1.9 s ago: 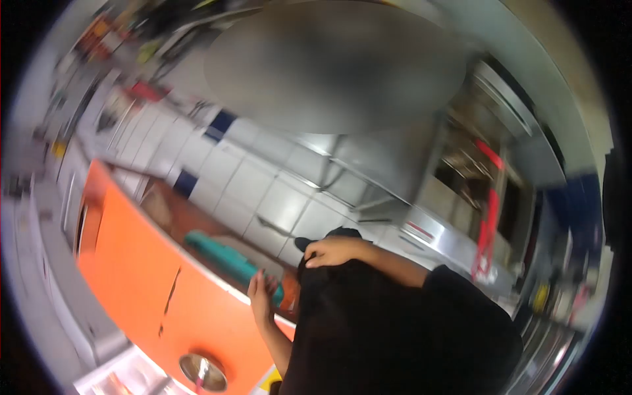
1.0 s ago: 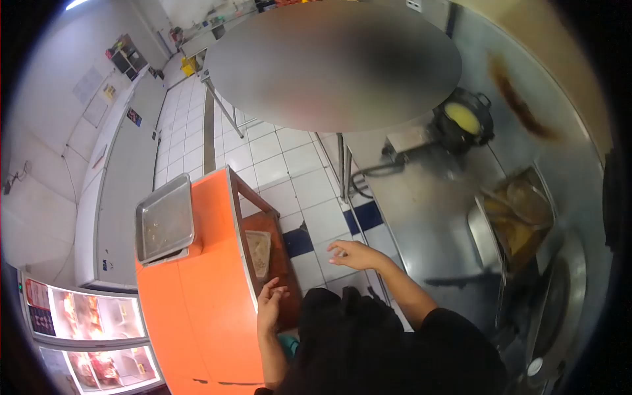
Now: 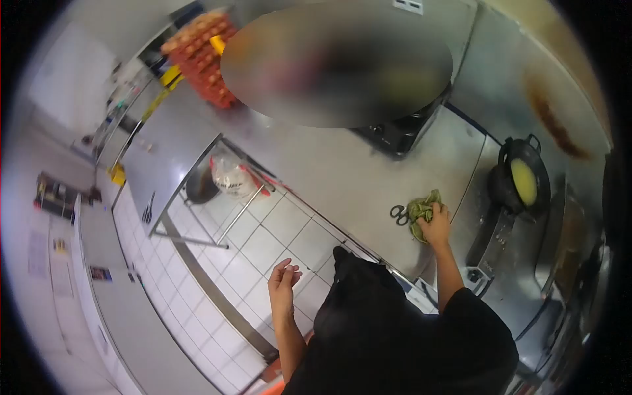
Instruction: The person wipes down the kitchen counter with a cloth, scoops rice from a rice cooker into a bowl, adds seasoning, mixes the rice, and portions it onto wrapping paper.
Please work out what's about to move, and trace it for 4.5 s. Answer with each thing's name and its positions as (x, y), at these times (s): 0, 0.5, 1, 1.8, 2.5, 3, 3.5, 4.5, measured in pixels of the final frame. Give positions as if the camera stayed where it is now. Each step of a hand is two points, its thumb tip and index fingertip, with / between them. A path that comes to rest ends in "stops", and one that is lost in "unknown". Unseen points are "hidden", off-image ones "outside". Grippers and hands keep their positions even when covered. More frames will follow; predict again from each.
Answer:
green cloth: (423, 211) (395, 228) (304, 138) (282, 104) (284, 97) (252, 107) (315, 162) (419, 295)
small black-handled scissors: (402, 214) (402, 214) (402, 214) hidden hidden (403, 208) (392, 249) (345, 352)
left hand: (289, 266)/(291, 261) (286, 163)/(290, 162) (295, 138)/(300, 141) (259, 123)/(255, 121) (276, 115)/(275, 101) (251, 119)/(250, 113) (320, 147)/(323, 149) (442, 289)/(434, 289)
right hand: (422, 219)/(432, 205) (388, 233)/(406, 232) (303, 146)/(319, 149) (400, 14)/outside (402, 8)/outside (396, 165)/(413, 167) (366, 214)/(374, 210) (361, 346)/(365, 343)

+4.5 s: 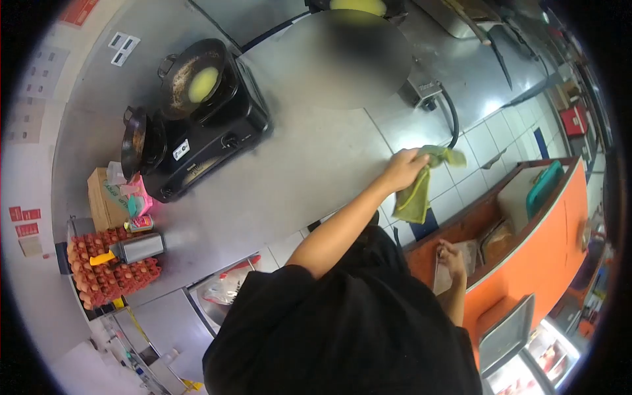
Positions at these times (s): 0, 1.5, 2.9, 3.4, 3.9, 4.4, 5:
green cloth: (421, 182) (280, 194) (358, 83) (367, 94) (469, 162) (417, 58) (449, 69)
small black-handled scissors: (439, 257) (495, 213) (498, 207) (495, 216) (496, 209) (500, 218) (502, 217)
left hand: (427, 156)/(422, 162) (290, 183)/(279, 184) (332, 58)/(325, 61) (369, 77)/(376, 72) (461, 156)/(470, 143) (423, 70)/(431, 62) (441, 62)/(451, 55)
right hand: (441, 249)/(440, 241) (493, 201)/(487, 199) (495, 193)/(489, 190) (495, 206)/(490, 201) (495, 197)/(490, 194) (502, 205)/(498, 200) (505, 207)/(501, 201)

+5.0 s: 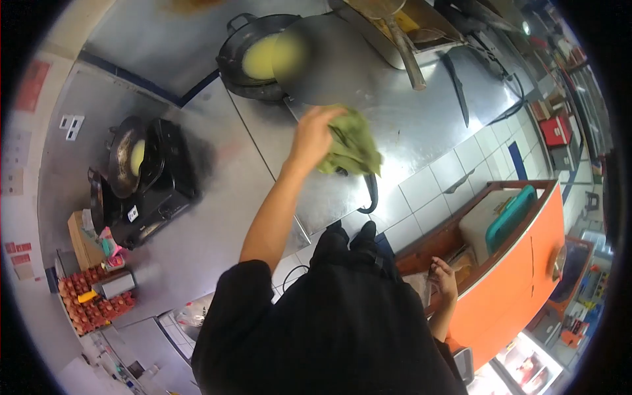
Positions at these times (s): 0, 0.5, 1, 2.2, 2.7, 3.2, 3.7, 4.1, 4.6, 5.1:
green cloth: (350, 143) (354, 75) (415, 139) (380, 112) (360, 97) (421, 142) (527, 192) (272, 247) (297, 147) (269, 216)
small black-handled scissors: (432, 277) (446, 264) (491, 219) (496, 213) (494, 208) (491, 212) (484, 206) (478, 201) (487, 214) (475, 201)
left hand: (339, 134)/(355, 122) (352, 78)/(355, 68) (424, 158)/(421, 155) (395, 101)/(377, 84) (368, 80)/(348, 70) (413, 125)/(401, 125) (483, 253)/(445, 194) (228, 238)/(212, 241) (298, 154)/(283, 146) (263, 241)/(248, 227)
right hand: (435, 268)/(434, 260) (450, 250)/(447, 244) (492, 207)/(486, 205) (498, 203)/(493, 201) (498, 199)/(490, 195) (493, 200)/(487, 197) (478, 184)/(471, 180) (478, 196)/(470, 193) (484, 206)/(480, 204) (478, 195)/(472, 190)

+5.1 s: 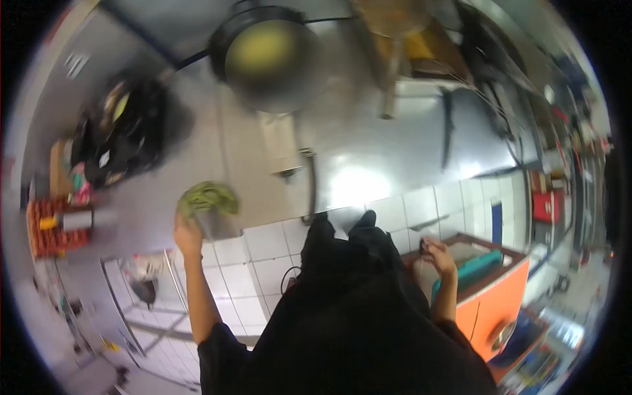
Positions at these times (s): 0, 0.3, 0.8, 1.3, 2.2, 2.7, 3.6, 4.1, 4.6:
green cloth: (208, 199) (268, 212) (373, 167) (403, 154) (479, 119) (467, 125) (443, 138) (517, 156) (543, 141)
small black-handled scissors: (423, 251) (460, 226) (435, 126) (460, 156) (546, 228) (555, 213) hidden hidden hidden
black-handled knife: (447, 126) (447, 126) (446, 133) (471, 167) (547, 225) (555, 220) (589, 160) (551, 73) (531, 85)
left hand: (196, 220)/(187, 203) (277, 236)/(269, 227) (405, 170)/(370, 160) (429, 130)/(418, 118) (503, 112)/(494, 101) (477, 76)/(467, 69) (468, 159)/(464, 143) (543, 156)/(538, 145) (562, 133)/(558, 124)
right hand: (428, 246)/(425, 239) (480, 219)/(470, 208) (466, 126)/(464, 131) (483, 154)/(482, 155) (550, 221)/(548, 224) (553, 215)/(552, 218) (595, 155)/(593, 157) (563, 83)/(563, 81) (555, 82)/(555, 78)

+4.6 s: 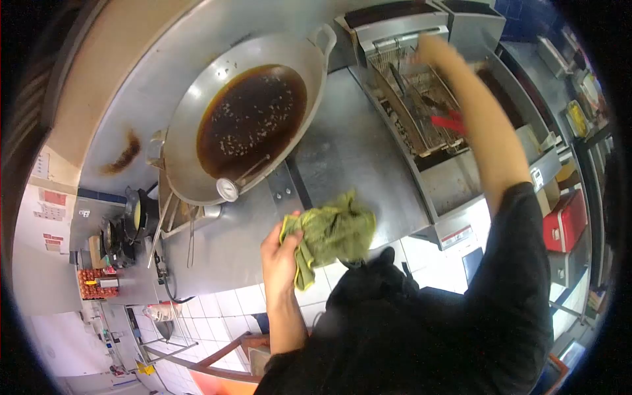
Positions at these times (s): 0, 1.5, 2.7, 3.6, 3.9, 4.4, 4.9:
green cloth: (331, 235) (379, 219) (359, 178) stops
small black-handled scissors: hidden (450, 322) (240, 255) hidden hidden hidden hidden
left hand: (298, 234)/(297, 215) (396, 233)/(404, 218) (234, 264)/(239, 262) (512, 305)/(527, 282) (576, 307)/(566, 324) (562, 314)/(545, 326) (573, 320)/(574, 314)
right hand: (413, 61)/(419, 49) (456, 314)/(458, 309) (335, 230)/(337, 220) (550, 303)/(548, 277) (548, 312)/(550, 311) unknown

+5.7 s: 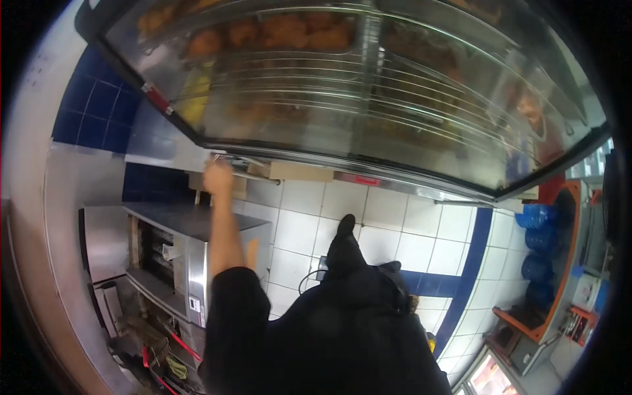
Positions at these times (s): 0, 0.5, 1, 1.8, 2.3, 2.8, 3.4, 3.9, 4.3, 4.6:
purple cloth: hidden hidden (583, 253) (583, 253) (585, 250) (586, 220) (585, 217) (603, 184) (603, 200) hidden
left hand: (227, 159)/(216, 160) (486, 266)/(481, 286) (521, 320)/(528, 316) (569, 210)/(569, 198) (536, 143)/(530, 137) (541, 135)/(536, 133) (594, 176)/(593, 178) (605, 181)/(604, 182) (603, 187)/(601, 191) (593, 152)/(589, 160)
right hand: (415, 321)/(415, 319) (493, 287)/(505, 275) (526, 313)/(526, 298) (509, 281)/(503, 285) (585, 250)/(585, 256) (588, 217)/(588, 224) (591, 220)/(588, 219) (603, 184)/(600, 181) (607, 193)/(605, 194) unknown

